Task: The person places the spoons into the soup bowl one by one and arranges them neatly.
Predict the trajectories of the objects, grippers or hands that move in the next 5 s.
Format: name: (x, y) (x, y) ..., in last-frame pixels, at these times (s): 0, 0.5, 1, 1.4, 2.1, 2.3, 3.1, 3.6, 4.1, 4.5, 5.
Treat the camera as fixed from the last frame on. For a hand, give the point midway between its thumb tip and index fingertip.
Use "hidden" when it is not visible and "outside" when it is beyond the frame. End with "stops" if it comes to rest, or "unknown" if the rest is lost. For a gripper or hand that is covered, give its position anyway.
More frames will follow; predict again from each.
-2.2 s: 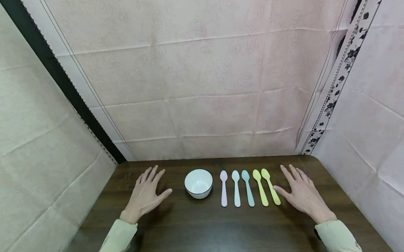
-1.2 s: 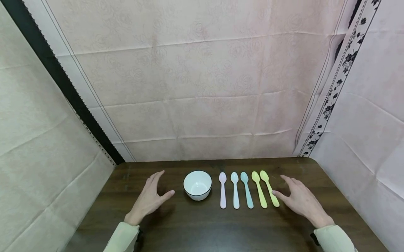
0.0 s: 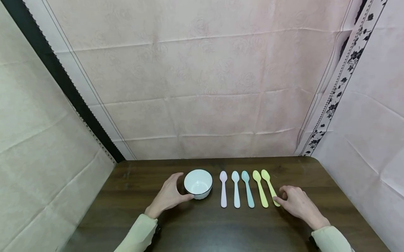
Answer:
yellow plastic spoon: (271, 188) (271, 188) (271, 188) (270, 187) (270, 186) (270, 186) (272, 187) (275, 185) (278, 181) (276, 180) (272, 179)
right hand: (275, 197) (273, 199) (274, 200) (274, 200) (273, 199) (273, 199) (276, 200) (278, 195) (282, 191) (280, 189) (278, 186)

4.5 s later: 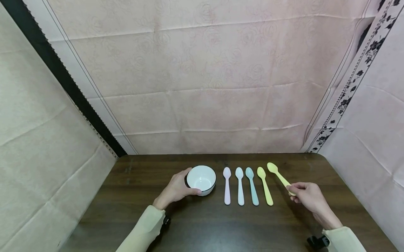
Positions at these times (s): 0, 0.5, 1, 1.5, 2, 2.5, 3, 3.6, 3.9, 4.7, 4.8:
yellow plastic spoon: (282, 178) (278, 177) (269, 176) (258, 176) (249, 176) (241, 177) (234, 177) (227, 178) (223, 178) (216, 179) (216, 179)
right hand: (286, 188) (284, 185) (277, 182) (268, 181) (259, 179) (252, 180) (244, 179) (237, 179) (233, 178) (225, 177) (225, 178)

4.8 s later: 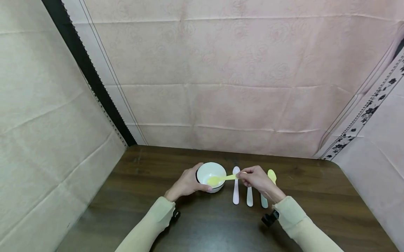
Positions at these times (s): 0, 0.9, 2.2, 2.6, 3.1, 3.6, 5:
yellow plastic spoon: (226, 178) (223, 178) (219, 173) (218, 172) stops
right hand: (235, 177) (230, 175) (226, 170) (224, 168) (221, 164) (219, 163) (223, 168)

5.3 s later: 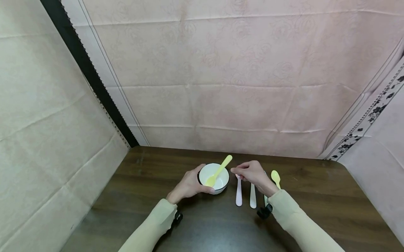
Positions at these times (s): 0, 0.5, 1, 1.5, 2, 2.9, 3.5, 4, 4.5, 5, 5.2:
right hand: (232, 171) (241, 175) (251, 179) (261, 184) (268, 188) (280, 196) (282, 199) stops

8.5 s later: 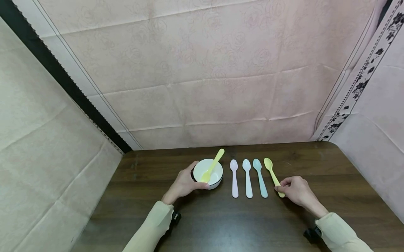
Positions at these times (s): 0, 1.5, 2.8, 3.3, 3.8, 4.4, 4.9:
yellow plastic spoon: (274, 177) (270, 173) (255, 166) (250, 166) (247, 166) (242, 168) (238, 168)
right hand: (277, 189) (273, 184) (260, 176) (256, 174) (253, 174) (248, 174) (244, 174)

